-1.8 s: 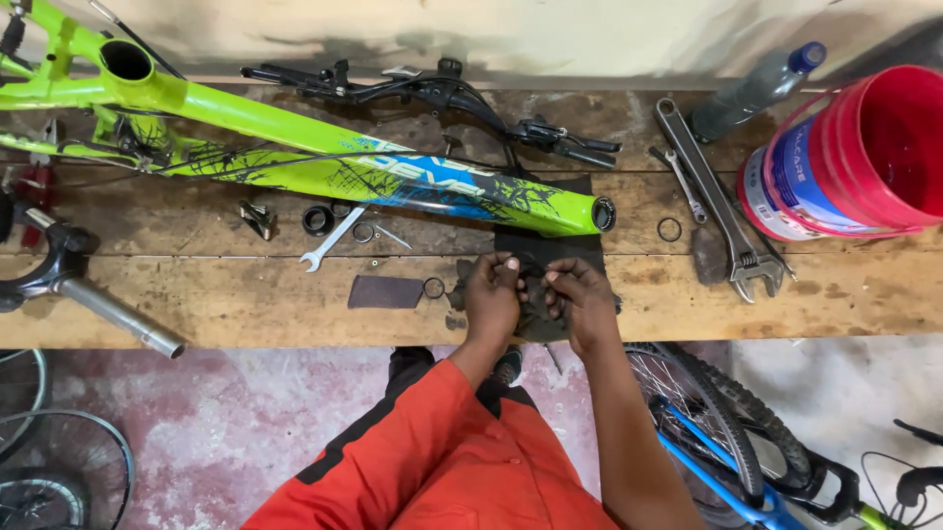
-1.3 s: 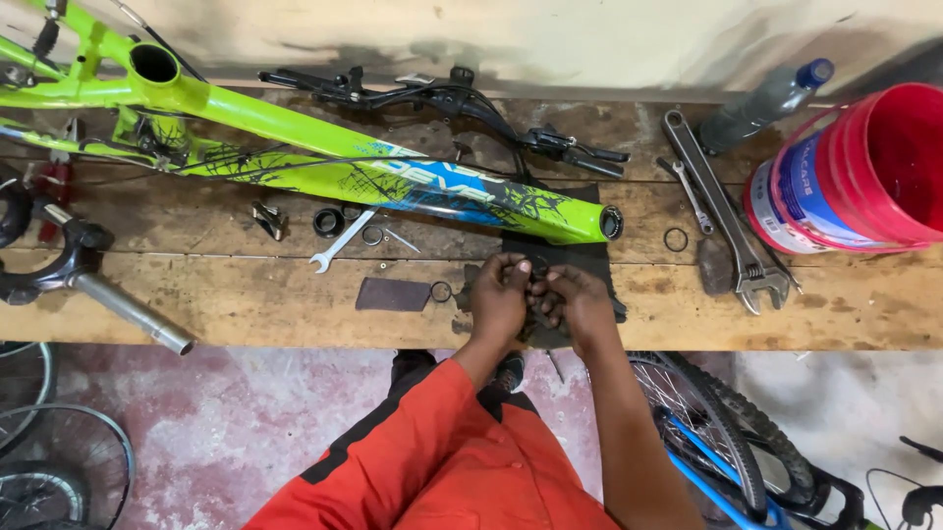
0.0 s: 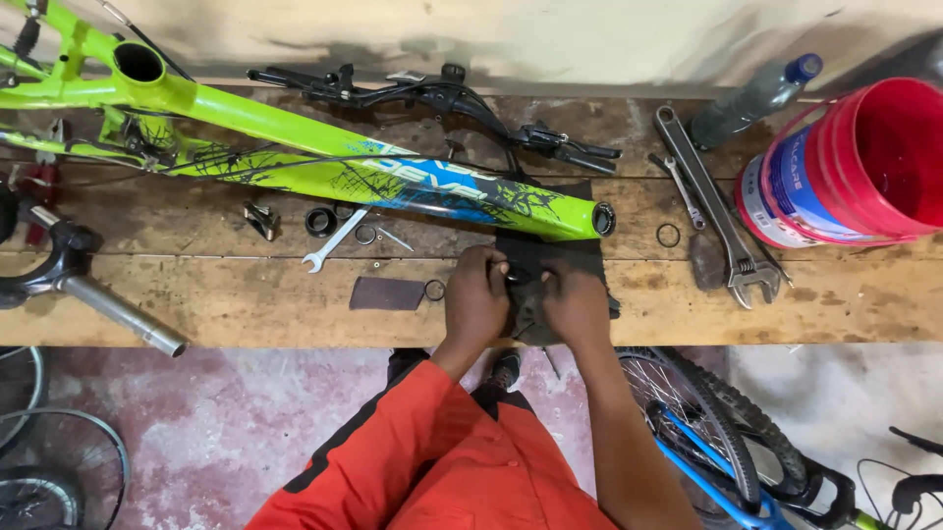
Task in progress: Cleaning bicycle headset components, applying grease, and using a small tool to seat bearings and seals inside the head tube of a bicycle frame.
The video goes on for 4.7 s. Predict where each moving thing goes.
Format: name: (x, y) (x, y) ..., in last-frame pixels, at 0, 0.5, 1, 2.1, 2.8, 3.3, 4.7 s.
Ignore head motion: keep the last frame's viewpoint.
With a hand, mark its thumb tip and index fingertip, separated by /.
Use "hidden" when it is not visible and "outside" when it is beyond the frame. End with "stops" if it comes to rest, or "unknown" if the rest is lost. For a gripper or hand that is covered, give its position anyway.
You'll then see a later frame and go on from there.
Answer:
olive-brown cleaning rag: (530, 312) (508, 319) (514, 327) outside outside hidden hidden
small black headset bearing ring: (517, 275) (505, 290) (503, 294) (474, 351) (448, 400) hidden (556, 525)
left hand: (498, 261)/(499, 259) (486, 271)/(488, 268) (481, 274)/(486, 271) (466, 352)/(466, 348) (458, 424)/(458, 432) (518, 496)/(521, 489) (503, 519)/(518, 498)
right hand: (548, 275)/(545, 271) (541, 292)/(550, 291) (528, 323)/(538, 316) (711, 387)/(678, 378) (477, 442)/(484, 448) (538, 503)/(545, 485) outside

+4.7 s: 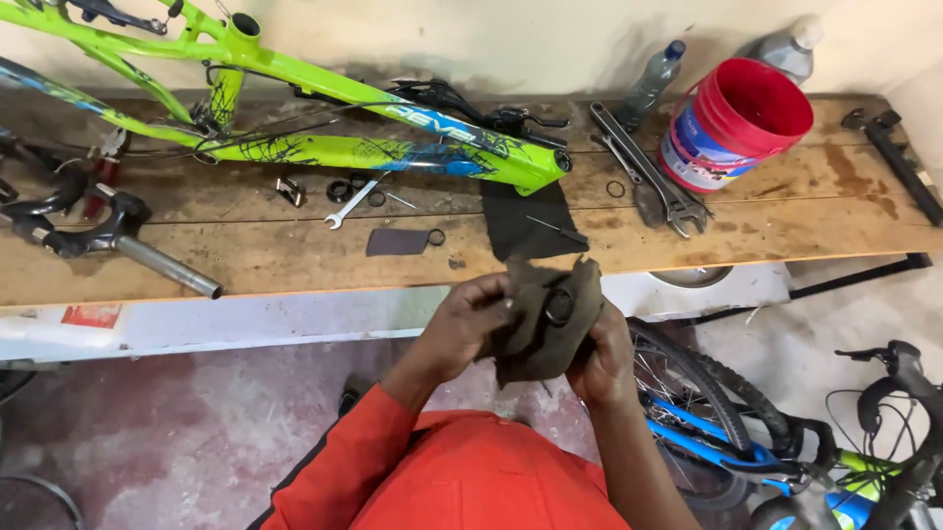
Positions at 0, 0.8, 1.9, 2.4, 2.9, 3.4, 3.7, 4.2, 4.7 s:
olive-brown cleaning rag: (545, 324) (524, 313) (521, 296) (526, 299) (519, 335) (530, 318) (519, 321) (524, 307) (526, 333)
small black headset bearing ring: (558, 306) (526, 313) (522, 293) (510, 286) (510, 290) (510, 295) (523, 314) (529, 320) hidden
left hand: (518, 309)/(526, 293) (514, 308)/(514, 304) (506, 306)/(517, 277) (498, 297)/(501, 275) (479, 301)/(485, 281) (495, 305)/(500, 281) (509, 312)/(508, 299) (512, 307)/(513, 306) (519, 314)/(519, 306)
right hand: (570, 314)/(560, 311) (558, 308)/(546, 308) (543, 304)/(555, 308) (586, 303)/(581, 306) (583, 293)/(564, 299) (568, 314)/(565, 298) (543, 324)/(548, 319) (540, 338)/(538, 337) (548, 325)/(547, 329)

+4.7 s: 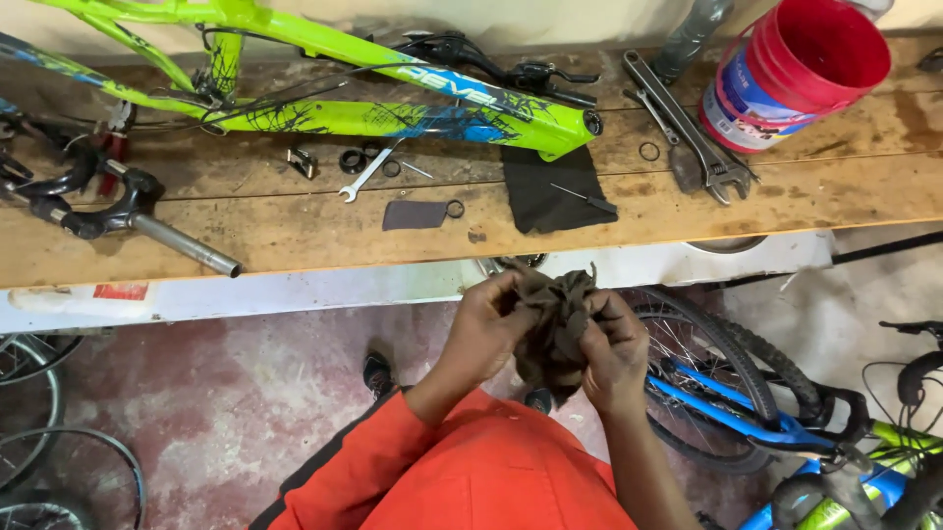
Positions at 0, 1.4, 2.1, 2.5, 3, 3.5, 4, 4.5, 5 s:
olive-brown cleaning rag: (554, 324) (563, 311) (575, 328) (571, 324) (568, 316) (568, 298) (559, 275) (537, 278) (540, 286)
small black headset bearing ring: hidden hidden (575, 326) (553, 309) (546, 299) (549, 301) (543, 287) (540, 287) (547, 294)
left hand: (547, 305)/(547, 297) (549, 318)/(550, 312) (563, 325)/(558, 317) (537, 316)/(539, 299) (534, 304)/(531, 291) (538, 290)/(533, 287) (528, 277)/(524, 276) (527, 269)/(529, 280) (531, 280)/(528, 291)
right hand: (577, 314)/(576, 319) (581, 326)/(582, 330) (609, 307)/(595, 308) (627, 302)/(604, 294) (604, 303)/(599, 294) (632, 303)/(609, 309) (601, 301)/(609, 294) (564, 306)/(567, 294) (550, 312)/(557, 300)

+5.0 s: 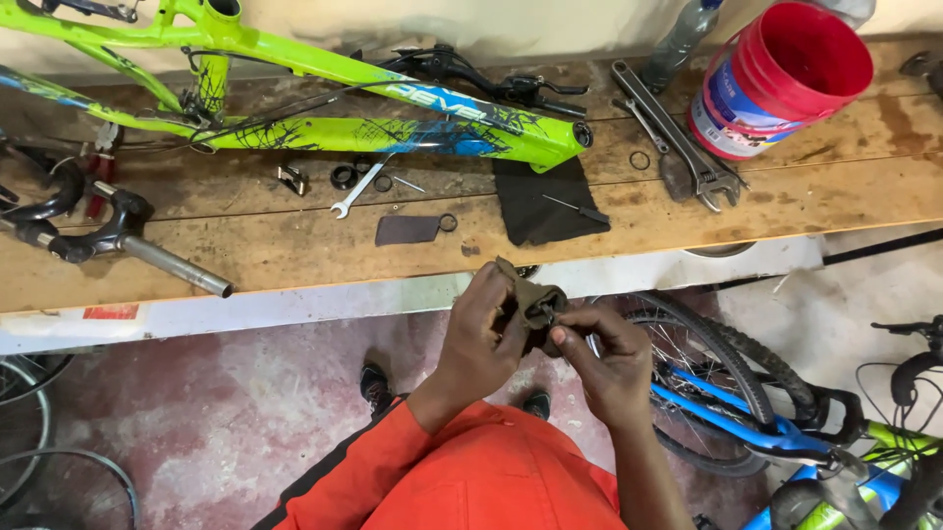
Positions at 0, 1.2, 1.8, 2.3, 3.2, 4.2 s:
olive-brown cleaning rag: (533, 306) (548, 311) (539, 315) stops
small black headset bearing ring: (541, 314) hidden hidden (547, 324) (553, 329) (549, 340)
left hand: (524, 301)/(521, 313) (553, 325)/(551, 308) (537, 312)/(529, 322) (548, 323)/(534, 324) (545, 326)/(545, 309) (550, 340)/(538, 326)
right hand: (544, 331)/(550, 319) (573, 323)/(569, 333) (569, 321)/(565, 332) (564, 343)/(563, 337) (578, 347)/(573, 344) (554, 361)/(565, 350)

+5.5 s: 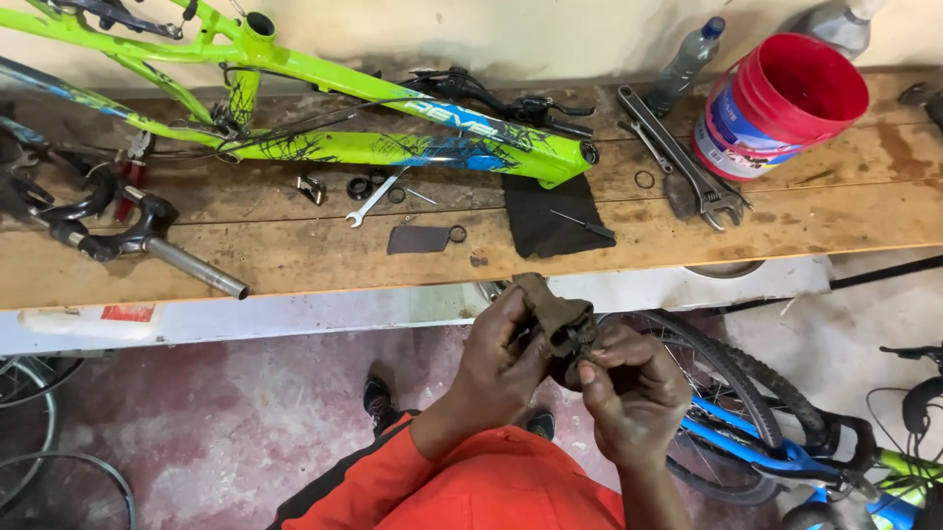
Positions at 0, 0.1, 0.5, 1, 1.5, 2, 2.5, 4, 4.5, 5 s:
olive-brown cleaning rag: (557, 324) (559, 321) (564, 321) (554, 314) (569, 344) (539, 320) (533, 332) (573, 182) (552, 182) (559, 181)
small black headset bearing ring: (576, 344) (577, 342) (577, 339) (578, 336) (578, 334) (564, 321) (550, 310) hidden hidden hidden
left hand: (554, 323)/(557, 329) (555, 322)/(557, 325) (557, 321)/(557, 332) (538, 329)/(547, 328) (562, 334)/(560, 326) (554, 356)/(553, 345) (531, 302)/(537, 289) (580, 176)/(580, 167) (547, 170)/(554, 165) (554, 178)/(559, 178)
right hand: (583, 364)/(596, 365) (579, 366)/(589, 358) (582, 356)/(582, 352) (567, 350)/(581, 330) (592, 346)/(614, 335) (575, 346)/(575, 347) (562, 314)/(572, 316) (593, 200)/(599, 201) (566, 196)/(572, 193) (565, 189)/(569, 187)

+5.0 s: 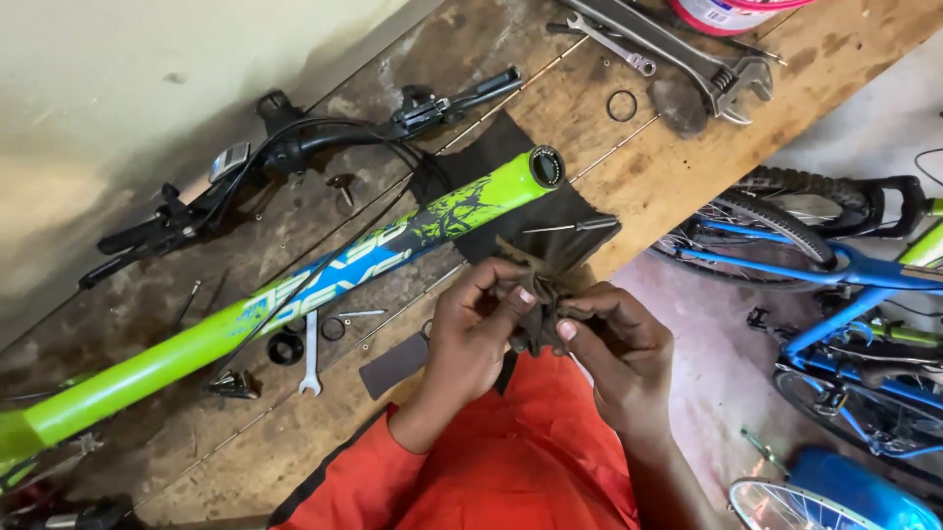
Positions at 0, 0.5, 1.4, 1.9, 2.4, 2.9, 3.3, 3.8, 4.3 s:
olive-brown cleaning rag: (542, 299) (551, 283) (540, 281) (554, 285) (556, 283) (562, 285) (571, 284) (563, 284) (563, 280)
left hand: (530, 288)/(535, 276) (540, 276)/(547, 271) (542, 277)/(531, 277) (570, 287)/(562, 296) (555, 276)/(547, 280) (573, 282)/(563, 284) (574, 284)/(566, 285) (570, 279)/(558, 278) (564, 271)/(557, 275)
right hand: (562, 324)/(565, 315) (572, 303)/(572, 303) (574, 307)/(569, 307) (583, 304)/(583, 304) (581, 305)/(584, 305) (591, 304)/(589, 306) (597, 299)/(596, 300) (591, 300)/(590, 299) (587, 295)/(590, 296)

